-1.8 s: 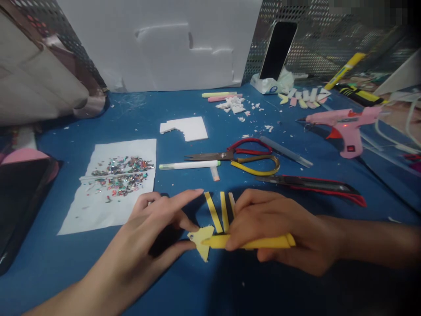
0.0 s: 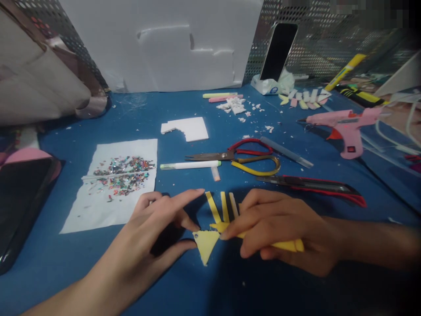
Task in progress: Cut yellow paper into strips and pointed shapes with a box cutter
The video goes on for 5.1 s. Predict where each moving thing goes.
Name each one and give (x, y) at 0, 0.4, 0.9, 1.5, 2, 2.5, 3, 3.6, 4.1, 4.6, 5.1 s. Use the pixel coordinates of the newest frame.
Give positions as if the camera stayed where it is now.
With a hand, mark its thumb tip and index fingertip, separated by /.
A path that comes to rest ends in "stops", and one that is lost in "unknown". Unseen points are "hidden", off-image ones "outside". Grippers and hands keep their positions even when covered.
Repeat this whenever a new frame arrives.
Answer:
yellow marker pen: (258, 236) (264, 220) (258, 231) (259, 239) (260, 242) (256, 235) (252, 224) (256, 227) (257, 224) (256, 237) (257, 239)
yellow triangle cutout with hole: (206, 244) (207, 240) (202, 233) stops
right hand: (265, 259)/(246, 259) (273, 241)/(249, 241) (256, 248)/(237, 244) (259, 259)/(238, 254) (260, 263)/(239, 261) (259, 255)/(240, 254) (261, 248)/(241, 248) (262, 251)/(241, 252) (266, 243)/(243, 244) (261, 260)/(239, 258) (261, 260)/(238, 255)

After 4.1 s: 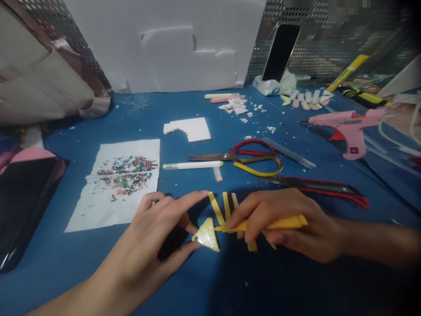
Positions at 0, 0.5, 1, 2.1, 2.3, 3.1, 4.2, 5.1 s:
yellow marker pen: (261, 225) (261, 238) (262, 240) (258, 242) (257, 242) (256, 243) (253, 229) (288, 233)
yellow triangle cutout with hole: (207, 236) (207, 234) (208, 234) (208, 235) (208, 234) (208, 235) (208, 235) (210, 254)
left hand: (193, 230)/(205, 195) (190, 229)/(204, 195) (191, 230)/(205, 197) (191, 231)/(204, 197) (191, 232)/(204, 197) (191, 229)/(205, 198) (191, 231)/(206, 198) (208, 267)/(207, 198)
right hand: (271, 243)/(247, 244) (266, 260)/(243, 258) (266, 260)/(243, 255) (265, 263)/(242, 256) (263, 263)/(241, 255) (266, 264)/(241, 258) (275, 257)/(244, 252) (324, 244)/(269, 236)

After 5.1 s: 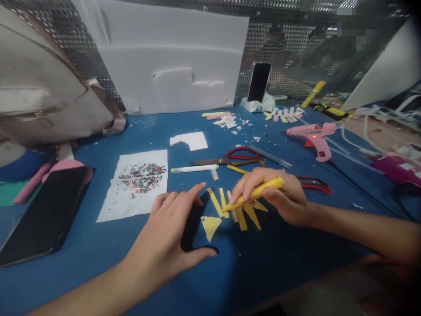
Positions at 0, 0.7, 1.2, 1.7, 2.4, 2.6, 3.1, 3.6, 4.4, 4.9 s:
yellow marker pen: (253, 194) (231, 201) (233, 203) (236, 204) (248, 204) (250, 208) (249, 208) (246, 209) (249, 211) (246, 213)
yellow triangle cutout with hole: (210, 226) (210, 224) (210, 220) (215, 226) (216, 222) stops
left hand: (210, 240)/(207, 186) (201, 230)/(204, 184) (200, 227)/(203, 183) (194, 217)/(205, 183) (204, 231)/(208, 187) stops
right hand: (267, 193)/(245, 201) (217, 208)/(222, 213) (210, 204)/(229, 205) (212, 202)/(232, 206) (223, 204)/(243, 207) (222, 209)/(243, 209) (222, 210)/(243, 210) (222, 213)/(243, 212) (221, 216)/(242, 213) (217, 222)/(238, 215)

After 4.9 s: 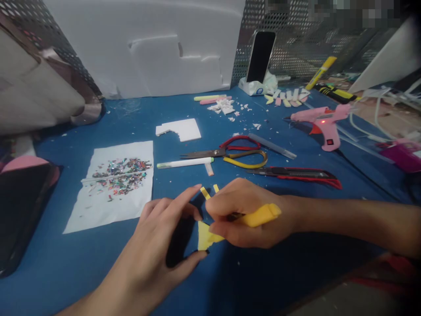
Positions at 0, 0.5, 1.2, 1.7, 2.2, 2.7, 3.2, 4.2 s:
yellow marker pen: (247, 223) (243, 228) (246, 227) (244, 225) (240, 222) (236, 220) (235, 224) (240, 215)
right hand: (209, 238)/(237, 226) (210, 247)/(236, 232) (209, 250)/(236, 235) (208, 251)/(235, 235) (207, 245)/(232, 232) (207, 241)/(230, 227) (207, 244)/(230, 232) (206, 237)/(232, 226)

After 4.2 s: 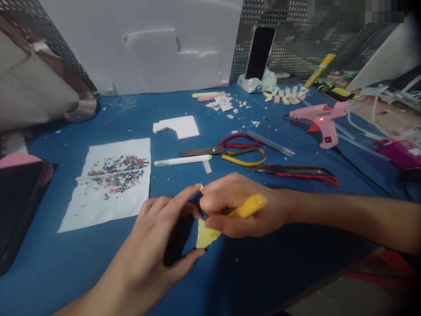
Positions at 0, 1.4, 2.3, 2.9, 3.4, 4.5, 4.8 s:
yellow marker pen: (238, 212) (238, 211) (239, 213) (248, 211) (243, 210) (242, 212) (244, 214)
right hand: (204, 234)/(230, 223) (204, 231)/(225, 220) (207, 233)/(228, 222) (209, 229)/(235, 218) (207, 225)/(235, 214) (207, 233)/(231, 222) (208, 238)/(233, 224)

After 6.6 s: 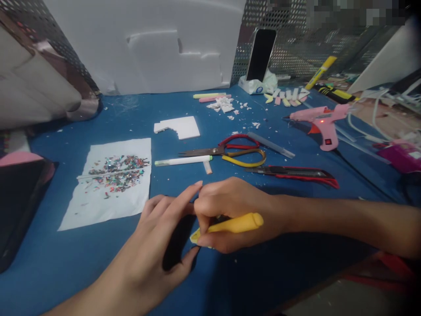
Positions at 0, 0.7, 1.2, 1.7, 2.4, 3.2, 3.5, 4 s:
yellow marker pen: (229, 226) (230, 229) (229, 227) (228, 229) (234, 223) (232, 219) (236, 218) (308, 202)
yellow triangle cutout with hole: (201, 238) (203, 241) (202, 242) (201, 240) (203, 240) (204, 240) (210, 246) (210, 246)
left hand: (188, 236)/(196, 188) (187, 236)/(198, 187) (187, 236)/(198, 187) (186, 236)/(197, 187) (186, 236)/(197, 187) (188, 237)/(198, 187) (187, 237)/(197, 186) (197, 255)/(203, 191)
right hand: (199, 252)/(212, 233) (197, 253)/(215, 238) (197, 252)/(217, 237) (198, 256)/(217, 237) (199, 252)/(219, 234) (199, 243)/(220, 228) (201, 242)/(224, 227) unknown

